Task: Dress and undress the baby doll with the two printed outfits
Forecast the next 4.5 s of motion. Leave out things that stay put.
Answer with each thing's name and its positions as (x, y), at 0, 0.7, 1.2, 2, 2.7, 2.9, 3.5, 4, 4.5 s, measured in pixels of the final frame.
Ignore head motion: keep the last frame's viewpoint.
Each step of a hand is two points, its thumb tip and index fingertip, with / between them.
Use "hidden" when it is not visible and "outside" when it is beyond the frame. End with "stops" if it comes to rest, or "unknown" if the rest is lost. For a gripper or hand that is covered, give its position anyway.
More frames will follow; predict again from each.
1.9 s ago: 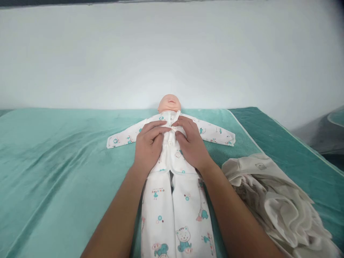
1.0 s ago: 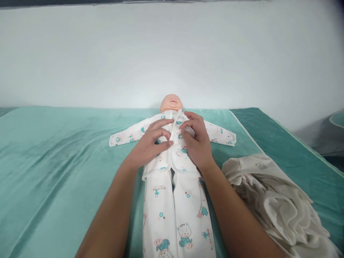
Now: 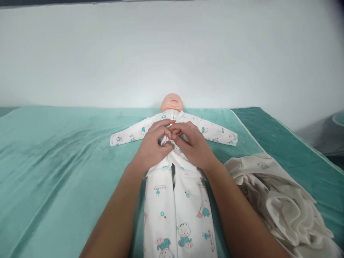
white baby shirt with teal prints: (174, 149) (175, 149) (174, 150) (174, 150) (171, 139) (171, 143) (144, 143) (147, 148) (145, 151)
left hand: (167, 145)/(172, 142) (172, 142)/(174, 145) (168, 144)/(171, 145) (172, 142)/(174, 144) (173, 140)/(167, 137) (168, 136)/(164, 140) (133, 129)/(136, 125) (140, 128)/(147, 122) (139, 128)/(146, 123)
right hand: (174, 137)/(169, 137) (176, 139)/(171, 134) (175, 140)/(168, 138) (176, 140)/(172, 134) (201, 121)/(206, 121) (190, 127)/(195, 122) (201, 127)/(197, 118) (202, 122)/(197, 121) (149, 131)/(151, 131)

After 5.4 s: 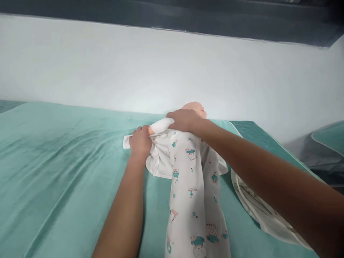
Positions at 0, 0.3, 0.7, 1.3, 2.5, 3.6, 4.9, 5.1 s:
baby doll: (189, 138) (184, 140) (187, 138) (186, 140) (170, 137) (176, 141) stops
white baby shirt with teal prints: (160, 154) (157, 154) (159, 153) (215, 154) (204, 151) (208, 153) (220, 157) (220, 157)
white baby pants with teal prints: (193, 193) (193, 193) (193, 193) (193, 193) (193, 193) (193, 193) (187, 195) (187, 196)
left hand: (146, 135)/(150, 130) (149, 135)/(151, 131) (148, 135)/(150, 130) (211, 132)/(206, 132) (191, 122)/(192, 118) (186, 126)/(185, 123) (176, 135)/(173, 137) (178, 135)/(174, 138)
right hand: (172, 126)/(171, 125) (163, 129)/(164, 127) (209, 133)/(202, 126) (213, 130)/(207, 129) (217, 134)/(211, 127) (214, 129)/(209, 126) (184, 144)/(190, 135) (186, 142)/(194, 144)

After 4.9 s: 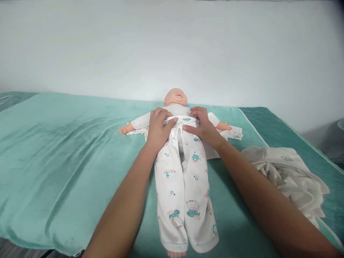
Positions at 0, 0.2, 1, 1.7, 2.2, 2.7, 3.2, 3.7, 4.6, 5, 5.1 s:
white baby pants with teal prints: (183, 176) (183, 176) (183, 187) (187, 197) (187, 194) (187, 188) (186, 188) (186, 191) (185, 194) stops
left hand: (175, 119)/(172, 122) (176, 119)/(173, 122) (166, 128)/(162, 136) (159, 143)/(157, 152) (164, 150)/(159, 135) (169, 149)/(159, 132) (169, 149)/(159, 146) (165, 148)/(154, 151) (161, 147)/(157, 153) (156, 145)/(149, 160) (156, 146)/(148, 161)
right hand: (183, 128)/(189, 120) (184, 126)/(194, 128) (196, 148)/(200, 143) (200, 151)/(203, 152) (194, 163)/(194, 147) (192, 156)/(195, 146) (191, 153)/(203, 156) (194, 150)/(207, 156) (195, 169)/(198, 167) (196, 174)/(204, 175) (196, 173)/(202, 175)

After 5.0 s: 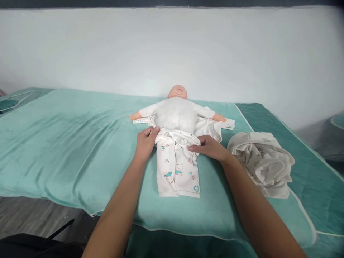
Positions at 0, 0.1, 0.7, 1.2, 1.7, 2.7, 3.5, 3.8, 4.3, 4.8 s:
white baby pants with teal prints: (177, 161) (178, 161) (178, 166) (182, 164) (182, 168) (184, 177) (196, 238) outside outside outside
left hand: (158, 128)/(151, 140) (158, 128)/(151, 140) (159, 153)/(153, 161) (187, 187)/(185, 160) (182, 182)/(178, 157) (177, 192)/(170, 179) (148, 231)/(153, 224) outside unknown
right hand: (189, 150)/(196, 153) (189, 149)/(195, 153) (188, 146)/(191, 148) (191, 145)/(195, 146) (192, 172)/(190, 168) (192, 191)/(197, 184) (204, 224)/(211, 232) outside unknown

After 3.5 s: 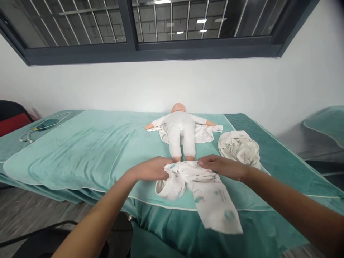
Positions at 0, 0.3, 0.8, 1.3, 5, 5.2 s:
baby doll: (180, 123) (180, 123) (180, 123) (180, 123) (160, 116) (146, 119)
white baby pants with teal prints: (198, 188) (186, 189) (188, 166) (191, 167) (160, 158) (160, 158)
left hand: (170, 176)/(172, 175) (162, 187)/(162, 174) (198, 142)/(191, 139) (207, 147)/(197, 139) (158, 116)/(161, 120) (141, 119)/(144, 124)
right hand: (198, 164)/(204, 175) (190, 165)/(211, 171) (197, 140)/(194, 139) (193, 129)/(188, 140) unknown

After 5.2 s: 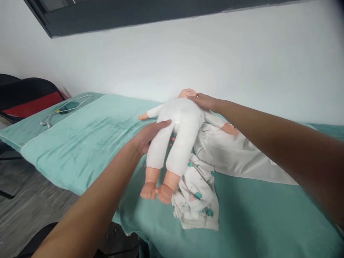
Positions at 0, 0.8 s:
baby doll: (180, 120) (159, 118)
left hand: (172, 121)/(175, 128) (159, 148)/(170, 136)

